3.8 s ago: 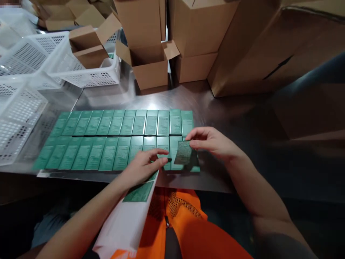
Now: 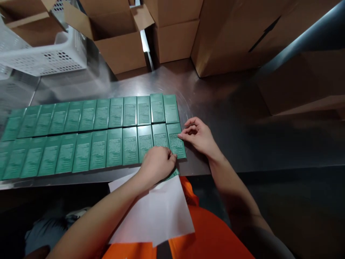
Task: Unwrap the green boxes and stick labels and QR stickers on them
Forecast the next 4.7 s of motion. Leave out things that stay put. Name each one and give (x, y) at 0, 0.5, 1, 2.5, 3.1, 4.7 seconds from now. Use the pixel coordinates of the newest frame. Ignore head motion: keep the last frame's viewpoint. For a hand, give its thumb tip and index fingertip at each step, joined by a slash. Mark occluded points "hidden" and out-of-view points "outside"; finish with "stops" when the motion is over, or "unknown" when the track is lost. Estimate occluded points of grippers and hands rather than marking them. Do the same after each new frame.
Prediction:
green label sticker: hidden hidden (141, 144) hidden (175, 112) (171, 111)
white label backing sheet: (156, 212) (156, 209) (135, 185) hidden hidden hidden
left hand: (174, 154)/(171, 164) (174, 154)/(171, 162) (134, 122)/(131, 141) outside (170, 121)/(167, 128) (169, 122)/(169, 126)
right hand: (177, 135)/(185, 127) (177, 135)/(184, 127) (163, 141)/(167, 130) unknown

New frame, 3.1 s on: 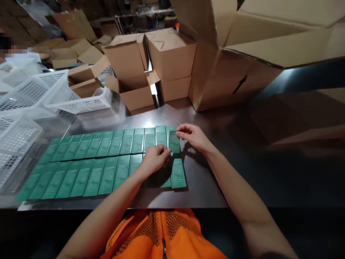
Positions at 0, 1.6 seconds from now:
right hand: (175, 133)/(176, 132) (173, 134)/(175, 125)

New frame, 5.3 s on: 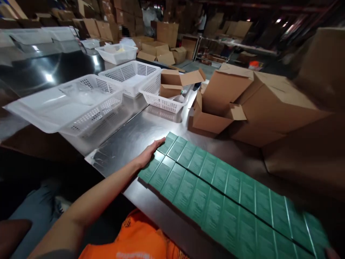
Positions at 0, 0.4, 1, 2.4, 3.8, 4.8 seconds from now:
green box: (167, 142) (170, 145) (165, 143) (161, 134) stops
green box: (151, 167) (155, 168) (154, 163) (140, 159) stops
green box: (177, 148) (180, 151) (180, 151) (179, 148) (162, 139) (168, 139)
green box: (162, 173) (166, 176) (166, 176) (164, 174) (146, 162) (146, 162)
green box: (229, 224) (235, 229) stops
green box: (246, 235) (254, 243) stops
green box: (265, 243) outside stops
green box: (285, 250) outside stops
green box: (299, 225) (291, 220) (281, 213) stops
green box: (318, 236) (311, 233) (303, 229) stops
left hand: (155, 139)/(166, 139) (140, 143)/(141, 138) (152, 174)/(153, 166) (147, 192)/(153, 187) (136, 190)/(138, 177) (152, 199)/(158, 190)

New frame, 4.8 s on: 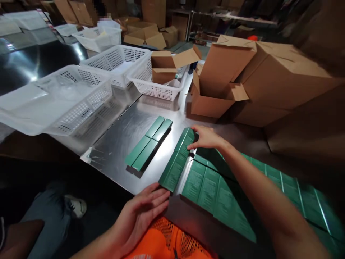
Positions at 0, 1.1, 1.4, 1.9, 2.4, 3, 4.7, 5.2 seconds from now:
green box: (186, 140) (167, 132) stops
green box: (173, 171) (151, 159) stops
green box: (202, 155) (202, 155) (203, 150) (182, 145) (173, 139) (174, 136) stops
green box: (194, 181) (194, 181) (195, 175) (172, 170) (160, 164) stops
green box: (209, 190) (209, 190) (209, 190) (209, 190) (209, 190) (209, 190) (209, 190) (199, 185)
left hand: (154, 193)/(159, 182) (131, 199)/(137, 176) (203, 137)/(204, 127) (200, 143)/(200, 141) (187, 131)/(184, 128) (133, 116)/(151, 119) (149, 129)/(156, 118) (219, 142)/(216, 141)
right hand: (185, 148)/(188, 132) (185, 152)/(191, 121) (184, 199)/(174, 184) (177, 190)/(174, 180) (158, 182)/(155, 172) (149, 189)/(178, 144) (167, 189)/(171, 170) unknown

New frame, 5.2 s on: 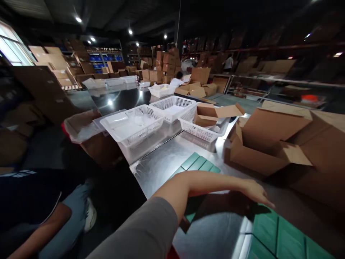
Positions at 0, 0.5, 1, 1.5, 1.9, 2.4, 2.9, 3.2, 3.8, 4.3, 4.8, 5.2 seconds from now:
green box: (264, 227) (240, 208) (221, 186) (217, 186) (219, 187) (227, 181) stops
green box: (243, 256) (230, 243) (205, 210) (205, 212) (208, 213) (207, 216) (207, 216) (207, 216) (207, 216) (207, 216) (207, 216) hidden
green box: (288, 243) (288, 243) (288, 243) (288, 243) (288, 243) (288, 249) (226, 195) (228, 197) (244, 192) stops
green box: outside outside outside outside outside outside (216, 222) (215, 223) (214, 226) stops
green box: outside outside outside outside outside outside outside outside outside (234, 205) (237, 205) (248, 195)
green box: outside outside outside outside outside outside outside outside outside (225, 238) (220, 233) (220, 236)
left hand: (271, 209)/(266, 206) (252, 198)/(245, 192) (231, 189)/(230, 175) (226, 191)/(228, 176) (232, 189)/(230, 174) (301, 231)/(284, 225) (236, 190)/(228, 182) (235, 191)/(225, 181) outside/(320, 253) (245, 199)/(234, 189) (246, 202)/(237, 190) outside

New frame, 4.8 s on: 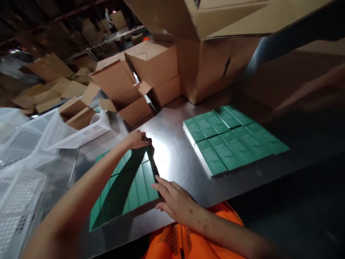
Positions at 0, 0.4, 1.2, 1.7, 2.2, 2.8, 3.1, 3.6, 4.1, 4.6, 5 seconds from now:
green box: (146, 152) (143, 139) (143, 139) (143, 139) (143, 139) (143, 139) (143, 139) (143, 139) hidden hidden hidden
green box: (195, 129) (197, 131) (152, 150) (150, 143) (149, 136) (149, 136) (149, 136) (149, 136) hidden hidden hidden
green box: (211, 157) (210, 154) (161, 175) (163, 178) (163, 178) (163, 178) (163, 178) (163, 178) (163, 178) hidden hidden
green box: (206, 126) (206, 126) (206, 126) (206, 126) (186, 130) (158, 146) (159, 143) (159, 137) (159, 137) hidden hidden
green box: (226, 152) (226, 152) (226, 152) (226, 152) (197, 155) (168, 170) (173, 171) (173, 171) (173, 171) (173, 171) hidden
green box: (217, 122) (217, 122) (217, 122) (217, 122) (217, 122) (217, 122) (217, 122) (205, 128) (167, 142) (165, 144) hidden
green box: (239, 147) (239, 147) (239, 147) (239, 147) (239, 147) (239, 147) (239, 147) (213, 157) (177, 166) (178, 166) hidden
left hand: (151, 142)/(145, 140) (191, 116)/(188, 118) (154, 137)/(151, 134) (184, 118)/(181, 113) (186, 125)/(182, 122) (161, 134)/(156, 133) (179, 125)/(174, 118) (202, 119)/(200, 116) (167, 130)/(163, 131) (170, 131)/(162, 133) (219, 105)/(214, 103)
right hand: (161, 202)/(153, 185) (218, 168)/(205, 161) (161, 194)/(160, 183) (224, 169)/(204, 158) (205, 175)/(197, 172) (171, 188)/(167, 181) (205, 177)/(193, 164) (231, 176)/(212, 165) (182, 187)/(179, 170) (181, 199)/(178, 163) (283, 162)/(257, 148)

